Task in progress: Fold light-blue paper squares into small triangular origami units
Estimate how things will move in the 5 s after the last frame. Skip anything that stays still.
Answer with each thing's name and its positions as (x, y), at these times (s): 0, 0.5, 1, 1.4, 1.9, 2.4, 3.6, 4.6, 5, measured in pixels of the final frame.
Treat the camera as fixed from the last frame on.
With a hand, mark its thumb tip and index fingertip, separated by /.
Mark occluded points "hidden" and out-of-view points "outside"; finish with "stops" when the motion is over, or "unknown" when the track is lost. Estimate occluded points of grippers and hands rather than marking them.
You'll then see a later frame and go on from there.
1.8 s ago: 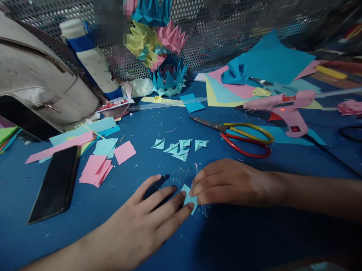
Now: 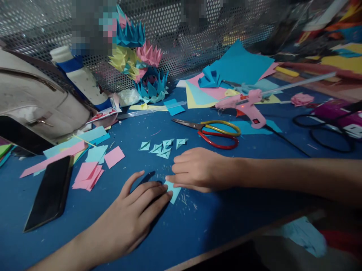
left hand: (152, 208)/(173, 194) (157, 217)/(169, 204) (155, 218)/(169, 204) (155, 215)/(167, 202) (148, 204)/(169, 191) (150, 210)/(166, 199) (156, 213)/(171, 191) (158, 211)/(170, 190) (160, 214)/(170, 190)
right hand: (175, 183)/(178, 180) (177, 200)/(169, 186) (176, 189)/(176, 185) (178, 185)/(173, 184) (184, 191)/(179, 201) (183, 190)/(180, 201) (166, 171)/(172, 171) (173, 168)/(169, 170) (171, 177)/(177, 174)

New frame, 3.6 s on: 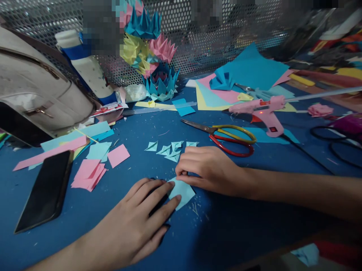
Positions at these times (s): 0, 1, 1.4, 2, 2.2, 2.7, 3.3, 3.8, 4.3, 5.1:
light-blue origami paper square: (181, 193) (181, 193) (181, 193) (184, 194) (186, 198) (193, 206) (191, 199) (190, 196) (191, 195) (194, 197)
left hand: (165, 223)/(182, 200) (168, 221)/(180, 198) (168, 224)/(180, 199) (162, 217)/(181, 200) (162, 224)/(181, 208) (169, 239)/(185, 216) (170, 226)/(182, 204) (171, 228)/(182, 204) (169, 225)/(183, 202) (196, 237)/(200, 198)
right hand: (177, 177)/(183, 177) (186, 175)/(180, 176) (184, 184)/(189, 180) (181, 183)/(184, 177) (183, 183)/(186, 182) (187, 187)/(190, 189) (184, 183)/(190, 186) (189, 195)/(198, 190) (196, 184)/(205, 185) (198, 194)/(198, 194)

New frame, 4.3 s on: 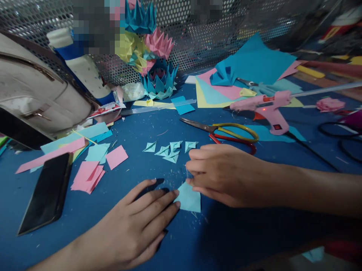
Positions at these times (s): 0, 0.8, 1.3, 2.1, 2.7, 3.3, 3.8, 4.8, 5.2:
left hand: (166, 229)/(180, 205) (194, 241)/(198, 201) (192, 238)/(203, 204) (191, 236)/(202, 204) (190, 235)/(200, 203) (191, 238)/(199, 201) (186, 237)/(199, 207) (188, 237)/(198, 200) (186, 233)/(199, 205)
right hand: (194, 186)/(203, 187) (195, 197)/(196, 196) (195, 194)/(198, 193) (192, 192)/(194, 191) (193, 183)/(192, 185) (211, 199)/(203, 202) (198, 190)/(192, 190) (201, 203)/(196, 195) (198, 190)/(191, 187)

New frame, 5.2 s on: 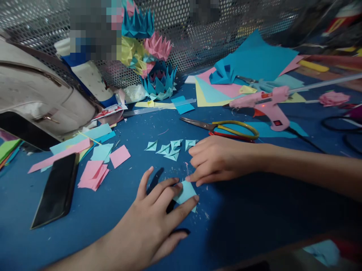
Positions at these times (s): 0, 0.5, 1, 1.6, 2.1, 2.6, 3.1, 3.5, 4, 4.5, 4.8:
light-blue origami paper square: (186, 193) (187, 192) (177, 203) (180, 189) stops
left hand: (187, 227)/(198, 200) (189, 217)/(195, 198) (166, 189)/(175, 206) (175, 223)/(191, 204) (178, 219)/(188, 198) (176, 219)/(188, 198) (174, 216)/(187, 197) (175, 220)/(188, 199) (170, 218)/(189, 197) (175, 221)/(189, 196) (177, 219)/(187, 198)
right hand: (197, 185)/(191, 184) (187, 182)/(189, 182) (183, 181)/(186, 184) (185, 181)/(190, 180) (184, 180)/(185, 180) (185, 180)/(185, 179) (187, 178)/(181, 181) (188, 177)/(188, 182) (184, 181)/(187, 176) (186, 178)/(187, 180) (181, 181)/(188, 182)

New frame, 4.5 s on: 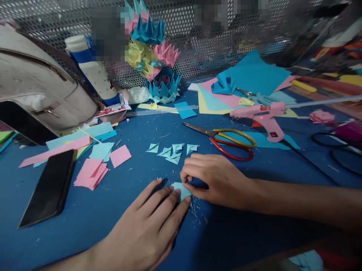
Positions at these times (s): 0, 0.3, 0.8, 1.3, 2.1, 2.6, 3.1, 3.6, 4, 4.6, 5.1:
light-blue origami paper square: (182, 192) (183, 194) (183, 194) (183, 191) (184, 202) (182, 199) (180, 200) (180, 200) (179, 198) (178, 202) (178, 197)
left hand: (175, 224)/(190, 200) (178, 223)/(188, 202) (180, 225)/(187, 200) (178, 205)/(183, 197) (166, 213)/(186, 205) (170, 235)/(187, 209) (174, 230)/(189, 209) (174, 229)/(189, 209) (171, 227)/(189, 208) (170, 227)/(188, 209) (172, 227)/(187, 206)
right hand: (187, 182)/(189, 184) (183, 184)/(189, 186) (196, 192)/(205, 190) (186, 194)/(191, 188) (192, 194)/(196, 197) (192, 196)/(192, 199) (181, 198)/(183, 193) (185, 188)/(188, 194) (193, 189)/(188, 193) (185, 192)/(182, 195) (190, 194)/(184, 197)

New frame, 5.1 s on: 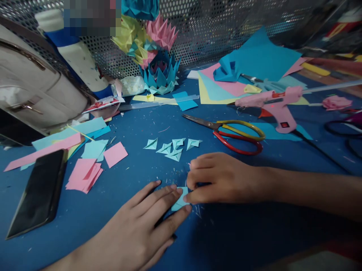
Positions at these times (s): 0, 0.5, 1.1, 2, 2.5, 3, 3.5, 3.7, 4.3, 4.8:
left hand: (176, 234)/(191, 209) (177, 227)/(189, 206) (180, 195)/(176, 195) (180, 188)/(178, 185) (177, 193)/(185, 199) (176, 211)/(185, 203) (177, 203)/(180, 199) (181, 194)/(181, 194) (178, 191)/(179, 196) (183, 216)/(186, 210)
right hand: (194, 196)/(187, 199) (192, 196)/(191, 194) (185, 197)/(184, 187) (188, 191)/(192, 187) (194, 196)/(188, 196) (196, 194)/(188, 195) (193, 200)/(193, 187) (188, 188)/(191, 186) (188, 191)/(189, 187) (187, 189)/(185, 187)

